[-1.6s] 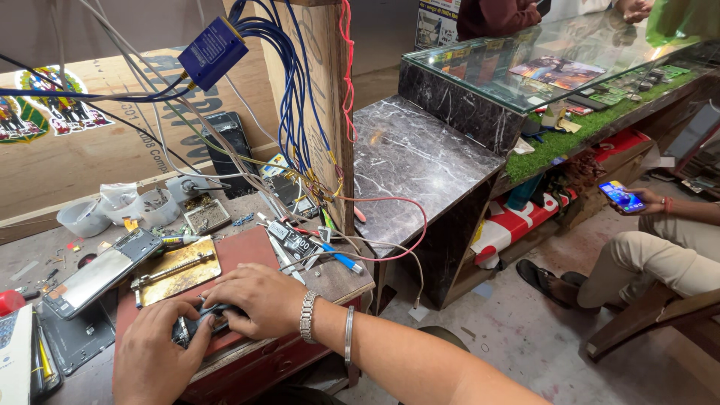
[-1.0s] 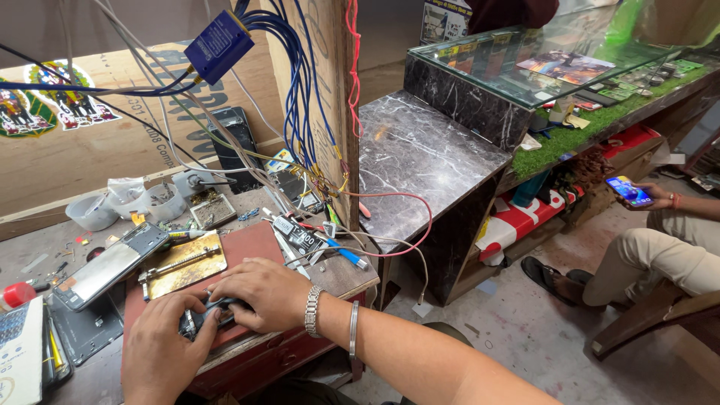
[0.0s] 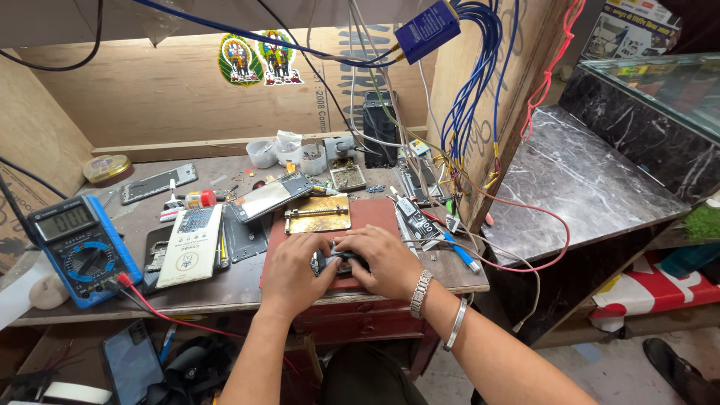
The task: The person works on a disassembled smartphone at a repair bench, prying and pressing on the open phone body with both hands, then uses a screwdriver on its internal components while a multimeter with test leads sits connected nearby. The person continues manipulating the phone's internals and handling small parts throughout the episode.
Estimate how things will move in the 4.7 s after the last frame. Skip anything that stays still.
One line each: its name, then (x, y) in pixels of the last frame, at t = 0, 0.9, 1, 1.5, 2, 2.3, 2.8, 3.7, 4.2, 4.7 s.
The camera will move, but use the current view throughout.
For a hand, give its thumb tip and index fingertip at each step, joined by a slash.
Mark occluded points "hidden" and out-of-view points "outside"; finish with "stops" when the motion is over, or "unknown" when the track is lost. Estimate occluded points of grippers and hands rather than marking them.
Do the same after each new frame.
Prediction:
right hand: (351, 264)/(341, 250) (346, 269)/(342, 247) (346, 270)/(342, 248) (343, 276)/(344, 255) (344, 276)/(344, 257) stops

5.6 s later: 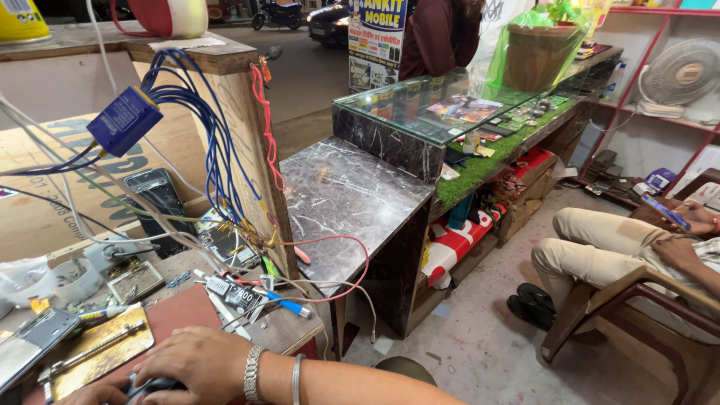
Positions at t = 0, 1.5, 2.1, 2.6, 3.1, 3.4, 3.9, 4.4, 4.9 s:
left hand: (147, 386)/(122, 393) (143, 400)/(118, 402) (141, 400)/(116, 401) (140, 401)/(116, 401) (140, 399)/(117, 401) (133, 404)/(112, 402) stops
right hand: (153, 404)/(150, 384) outside/(148, 384) outside/(145, 385) outside/(139, 386) outside/(140, 385) outside/(137, 385) outside/(136, 382) (136, 403)/(130, 382) (142, 402)/(135, 378)

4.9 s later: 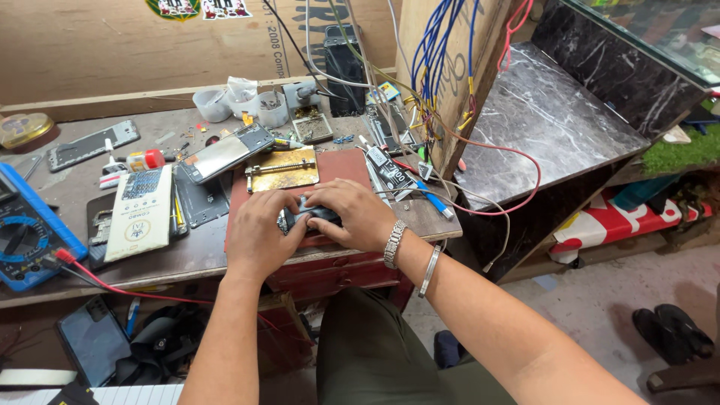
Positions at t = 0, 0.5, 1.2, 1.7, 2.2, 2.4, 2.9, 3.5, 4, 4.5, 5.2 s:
blue-handled screwdriver: (434, 200) (434, 200) (436, 202) (434, 202) (435, 201) (435, 202) (439, 197) (461, 197) (432, 183) (394, 178) (390, 184)
right hand: (312, 224)/(311, 204) (357, 209)/(355, 199) (452, 225)/(459, 214) (449, 223)/(453, 212) (450, 218)/(453, 204) (451, 214)/(452, 199) (455, 200)/(460, 186) (479, 178)/(491, 149) (457, 174)/(471, 159) (415, 186)/(422, 181) (409, 202)/(406, 187)

